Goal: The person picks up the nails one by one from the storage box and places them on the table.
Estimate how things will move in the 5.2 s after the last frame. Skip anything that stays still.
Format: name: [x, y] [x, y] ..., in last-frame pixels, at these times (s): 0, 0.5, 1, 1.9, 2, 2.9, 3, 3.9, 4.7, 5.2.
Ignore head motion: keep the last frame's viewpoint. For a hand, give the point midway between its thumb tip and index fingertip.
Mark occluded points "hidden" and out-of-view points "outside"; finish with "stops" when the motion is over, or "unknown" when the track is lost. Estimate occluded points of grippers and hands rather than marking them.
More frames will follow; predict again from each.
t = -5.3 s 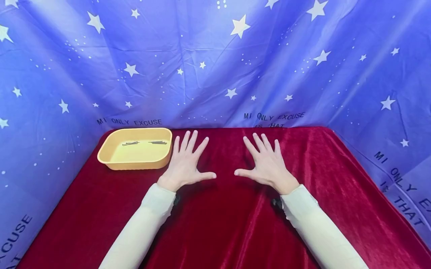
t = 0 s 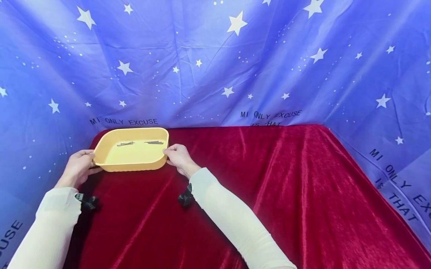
yellow plastic storage box: [131, 149] [135, 149] [138, 149] [146, 149] [147, 148] [154, 148] [155, 148] [161, 148] [168, 148] [174, 147]
left hand: [103, 154] [106, 154] [110, 154] [117, 153] [118, 153] [124, 153] [126, 153] [132, 152] [139, 151] [144, 151]
right hand: [168, 152] [172, 152] [176, 152] [184, 151] [185, 151] [191, 150] [193, 150] [199, 150] [207, 149] [211, 148]

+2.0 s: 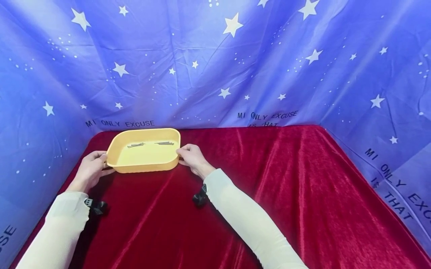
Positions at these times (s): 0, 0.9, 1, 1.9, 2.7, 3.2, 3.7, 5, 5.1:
yellow plastic storage box: [143, 150] [150, 150] [151, 150] [158, 150] [165, 149] [170, 149] [175, 148] [184, 148] [185, 147]
left hand: [114, 155] [121, 155] [122, 155] [129, 154] [136, 153] [141, 153] [146, 153] [156, 152] [157, 152]
right hand: [182, 152] [189, 152] [190, 151] [196, 151] [204, 150] [208, 150] [213, 150] [223, 148] [224, 149]

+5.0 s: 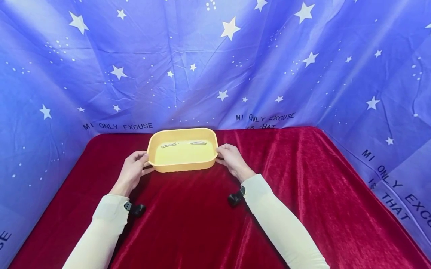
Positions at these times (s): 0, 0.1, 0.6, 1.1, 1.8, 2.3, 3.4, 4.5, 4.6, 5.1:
yellow plastic storage box: [182, 150] [183, 149] [188, 149] [194, 149] [198, 149] [201, 150] [208, 151] [214, 153] stops
left hand: [154, 154] [155, 154] [160, 154] [165, 153] [170, 153] [173, 153] [179, 155] [185, 158] stops
right hand: [221, 150] [222, 150] [228, 150] [232, 150] [237, 150] [240, 150] [248, 152] [253, 154] stops

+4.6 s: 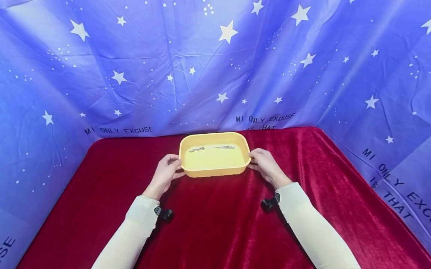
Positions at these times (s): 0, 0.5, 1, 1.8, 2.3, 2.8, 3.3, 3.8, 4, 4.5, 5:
right hand: [254, 155] [256, 156] [256, 156] [256, 156] [256, 156] [259, 150] [257, 147] [243, 140] [237, 137] [226, 133] [218, 131]

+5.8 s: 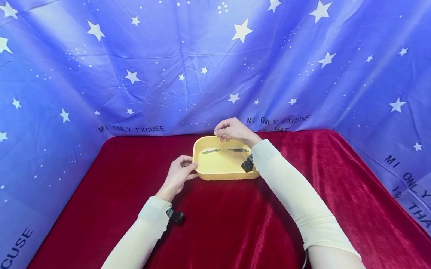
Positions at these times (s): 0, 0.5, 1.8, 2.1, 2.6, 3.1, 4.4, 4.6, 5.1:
right hand: [220, 134] [216, 133] [215, 155] [217, 154] [220, 155] [221, 154] [219, 151] [220, 149] [225, 146]

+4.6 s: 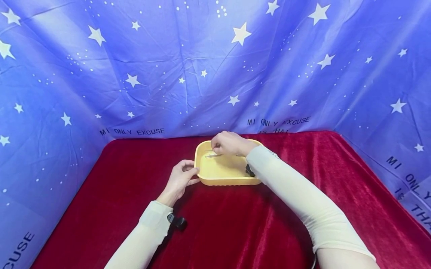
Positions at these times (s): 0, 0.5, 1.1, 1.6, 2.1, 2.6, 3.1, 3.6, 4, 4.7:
thin metal nail: [212, 151] [215, 146] [223, 144] [235, 146] [248, 148] [262, 148] [273, 149] [277, 153] [277, 158] [277, 159]
right hand: [220, 151] [226, 148] [233, 146] [246, 148] [260, 150] [271, 149] [284, 150] [288, 156] [288, 159] [288, 161]

